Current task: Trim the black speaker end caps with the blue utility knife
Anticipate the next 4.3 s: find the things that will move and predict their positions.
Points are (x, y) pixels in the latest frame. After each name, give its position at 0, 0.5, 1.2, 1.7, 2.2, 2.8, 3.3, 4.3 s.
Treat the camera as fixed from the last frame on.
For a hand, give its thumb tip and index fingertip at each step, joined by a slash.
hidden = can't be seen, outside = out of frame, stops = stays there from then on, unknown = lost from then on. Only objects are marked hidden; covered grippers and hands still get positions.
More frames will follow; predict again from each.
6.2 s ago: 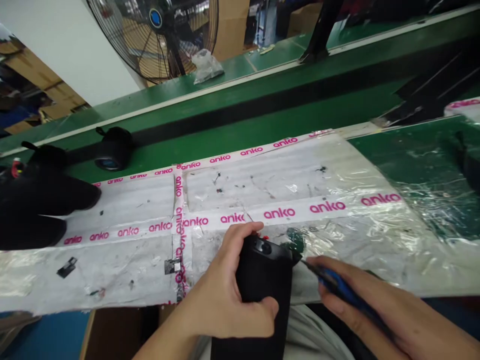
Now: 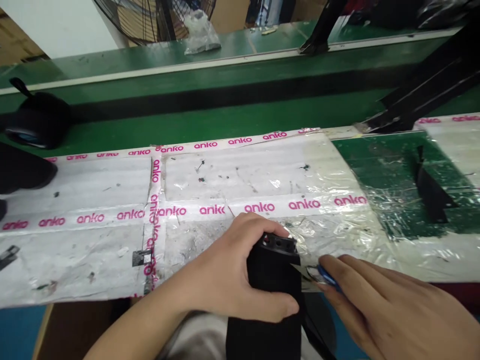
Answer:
black fabric-covered speaker body: (269, 296) (267, 287) (272, 285) (267, 287) (268, 283) (269, 279) (269, 280) (280, 293)
blue utility knife: (329, 278) (321, 272) (317, 269) (318, 264) (317, 268) (317, 268) (312, 269) (331, 270)
left hand: (294, 312)/(286, 239) (291, 314)/(282, 235) (289, 308)/(287, 238) (289, 305)/(279, 238) (290, 306)/(280, 240) (296, 307)/(281, 242) (291, 308)/(282, 240) (321, 322)/(284, 238)
right hand: (332, 277)/(313, 268) (331, 267)/(308, 261) (339, 279)/(315, 286) (324, 261)/(304, 256) (328, 270)/(305, 259) (329, 270)/(305, 264) (304, 268)/(299, 259) (356, 274)/(326, 267)

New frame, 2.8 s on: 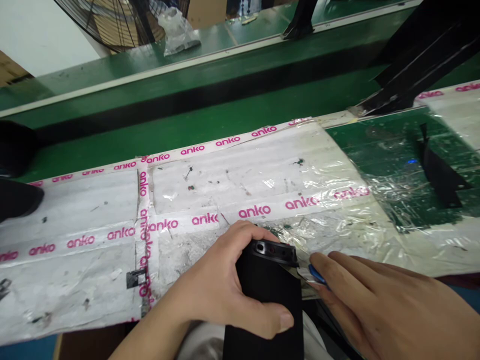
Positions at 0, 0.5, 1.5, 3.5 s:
black fabric-covered speaker body: (266, 298) (266, 299) (280, 312) (292, 315)
blue utility knife: (319, 276) (316, 274) (335, 276) hidden
left hand: (296, 330)/(277, 252) (292, 331)/(278, 249) (326, 346)/(280, 246) (321, 326)/(294, 249)
right hand: (333, 277)/(306, 272) (307, 273)/(301, 263) (364, 280)/(330, 273) unknown

